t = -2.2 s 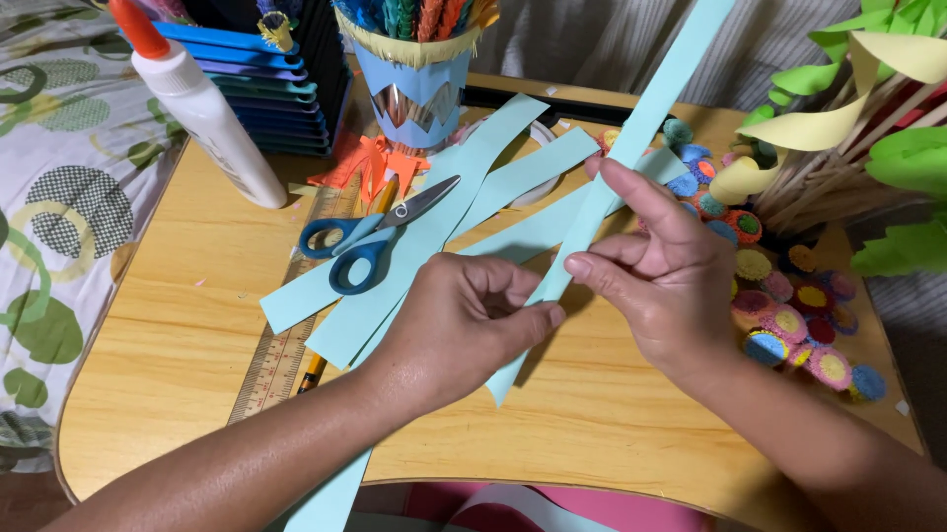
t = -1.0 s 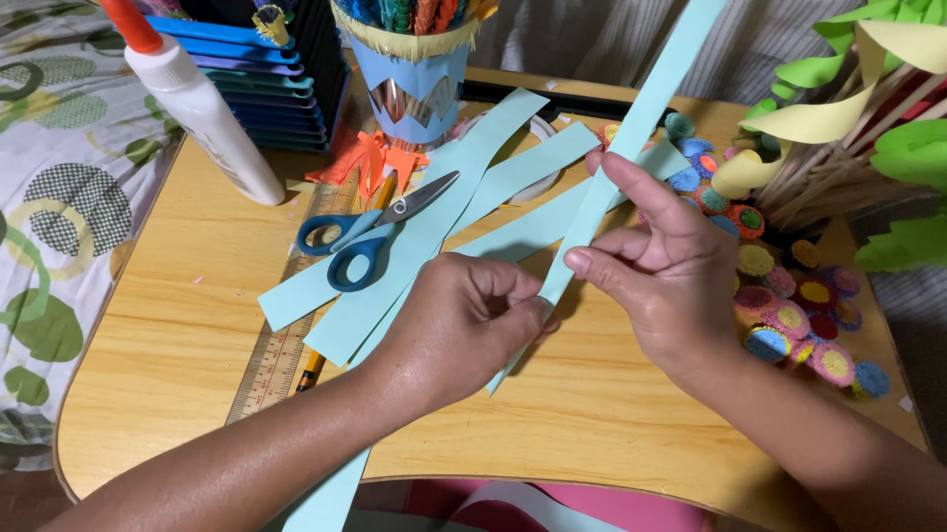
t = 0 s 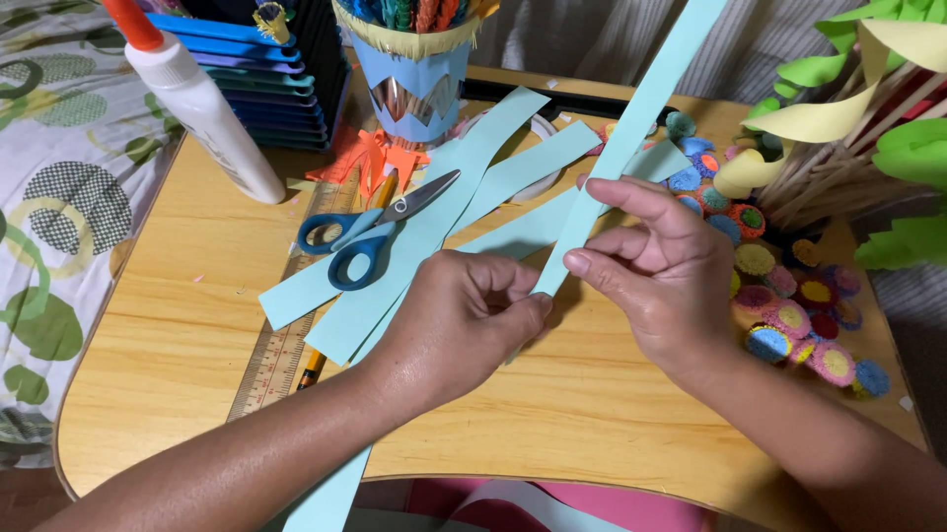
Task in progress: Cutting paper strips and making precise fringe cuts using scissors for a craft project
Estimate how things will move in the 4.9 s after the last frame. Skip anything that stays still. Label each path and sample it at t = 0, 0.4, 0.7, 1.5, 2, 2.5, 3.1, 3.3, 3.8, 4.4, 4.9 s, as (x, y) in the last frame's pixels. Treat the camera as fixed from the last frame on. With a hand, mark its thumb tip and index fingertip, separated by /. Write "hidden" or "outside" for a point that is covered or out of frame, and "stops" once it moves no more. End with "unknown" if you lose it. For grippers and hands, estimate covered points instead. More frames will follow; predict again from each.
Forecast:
folded light blue paper strip: (611, 167) (609, 168) (604, 166) (601, 165) (602, 176) (600, 174) (588, 182) (584, 185) (593, 182) (597, 181) (573, 192)
left hand: (548, 300)/(515, 343) (544, 299)/(539, 341) (542, 297)/(542, 340) (552, 306)/(506, 335) (552, 306)/(528, 343) (545, 304)/(539, 339) (553, 299)/(542, 334) (551, 300)/(531, 334) (564, 308)/(547, 334) (556, 312)/(536, 347) (561, 309)/(537, 345)
right hand: (566, 262)/(593, 192) (567, 259)/(591, 190) (566, 262)/(583, 189) (553, 273)/(576, 179) (557, 269)/(582, 176) (556, 276)/(588, 162) (552, 279)/(580, 153) (555, 278)/(576, 157) (553, 276)/(564, 187) (558, 268)/(572, 184) (551, 289)/(545, 207)

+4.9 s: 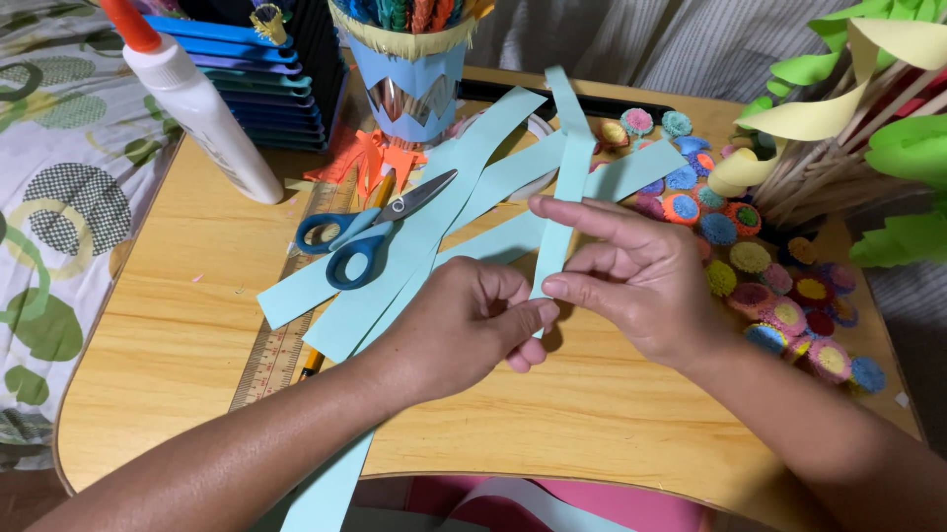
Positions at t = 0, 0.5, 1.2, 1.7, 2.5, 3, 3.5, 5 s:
folded light blue paper strip: (568, 192) (562, 198) (588, 177) (581, 219) (725, 335) (750, 329) (719, 325) (774, 288)
blue-handled scissors: (380, 220) (380, 220) (380, 220) (380, 220) (380, 220) (380, 220) (380, 220) (550, 260)
left hand: (557, 308)/(534, 345) (554, 295)/(535, 316) (539, 316)/(519, 330) (415, 297)/(405, 308) (525, 349)/(537, 340) (533, 310)/(543, 300) (501, 256)/(510, 258) (558, 332)/(526, 265)
right hand: (548, 289)/(541, 207) (552, 302)/(541, 209) (554, 322)/(530, 230) (700, 259)/(743, 112) (557, 328)/(538, 284) (542, 290)/(544, 271) (551, 273)/(553, 258) (640, 233)/(646, 206)

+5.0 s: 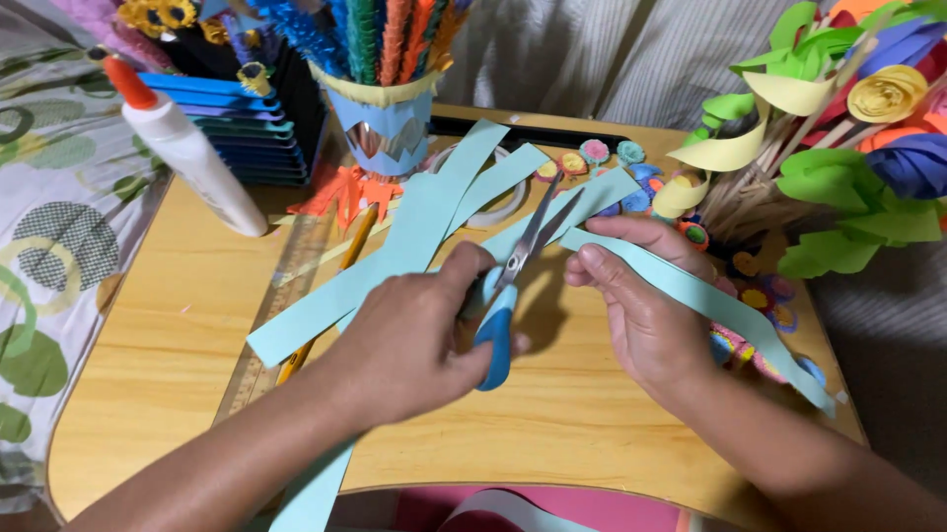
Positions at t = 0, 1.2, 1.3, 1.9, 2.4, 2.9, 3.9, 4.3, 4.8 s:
blue-handled scissors: (507, 281) (533, 308) stops
left hand: (517, 345)/(487, 286) (508, 372)/(506, 326) (509, 371)/(507, 325) (509, 373)/(503, 332) (516, 380)/(507, 338) (511, 378)/(511, 343) (506, 380)/(508, 346) (509, 376)/(517, 334) (510, 375)/(513, 341)
right hand: (588, 253)/(593, 230) (586, 267)/(594, 251) (585, 266)/(593, 253) (584, 266)/(590, 247) (584, 268)/(591, 257) (581, 270)/(592, 255) stops

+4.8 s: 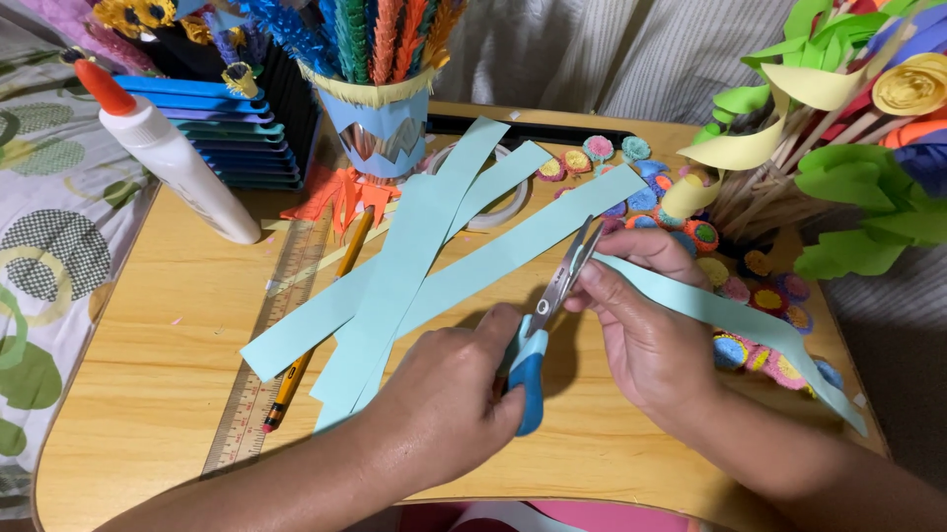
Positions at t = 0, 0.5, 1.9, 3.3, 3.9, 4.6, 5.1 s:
left hand: (512, 386)/(515, 350) (511, 388)/(515, 356) (515, 386)/(512, 356) (509, 375)/(521, 331) (509, 378)/(513, 344) stops

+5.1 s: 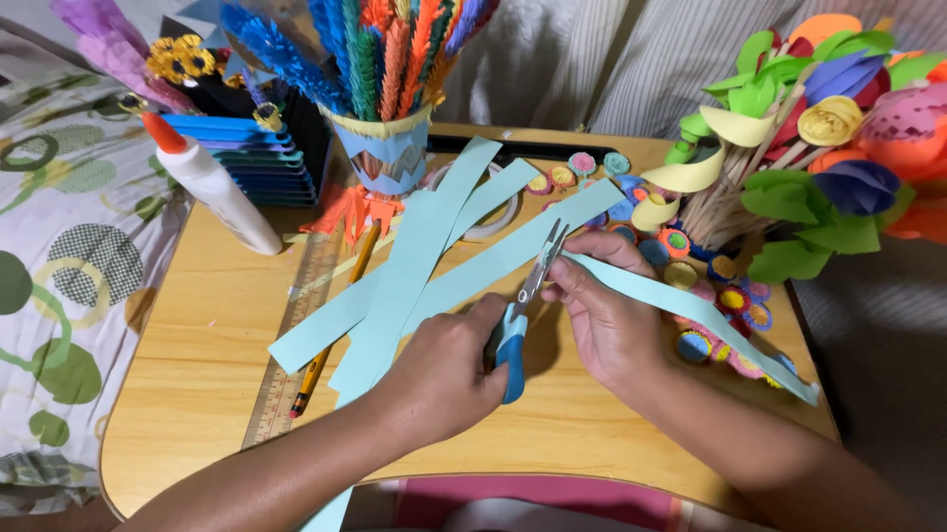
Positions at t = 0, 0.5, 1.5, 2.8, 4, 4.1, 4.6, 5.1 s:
folded light blue paper strip: (690, 306) (692, 304) (698, 297) (663, 269) (669, 285) (670, 286) (669, 284) (670, 277)
blue-handled scissors: (518, 309) (520, 311) (522, 305) (500, 295) stops
left hand: (495, 365)/(503, 341) (497, 369)/(501, 340) (508, 359)/(511, 328) (482, 347)/(485, 316) (484, 356)/(505, 299) (485, 357)/(498, 315) stops
right hand: (556, 265)/(569, 253) (558, 268)/(571, 254) (566, 259)/(578, 244) (537, 249)/(543, 232) (541, 250)/(550, 235) stops

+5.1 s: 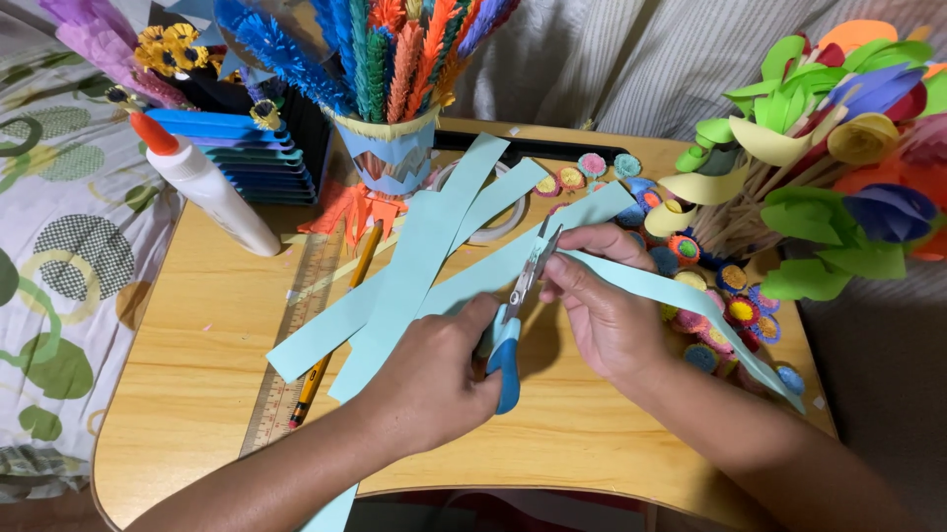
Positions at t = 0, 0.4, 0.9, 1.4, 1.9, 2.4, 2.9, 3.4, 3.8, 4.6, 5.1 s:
left hand: (490, 370)/(509, 327) (489, 367)/(500, 330) (488, 368)/(509, 314) (495, 368)/(495, 342) (492, 368)/(494, 334) (491, 370)/(507, 331) (487, 370)/(507, 327) (490, 372)/(506, 339) (490, 376)/(507, 333) stops

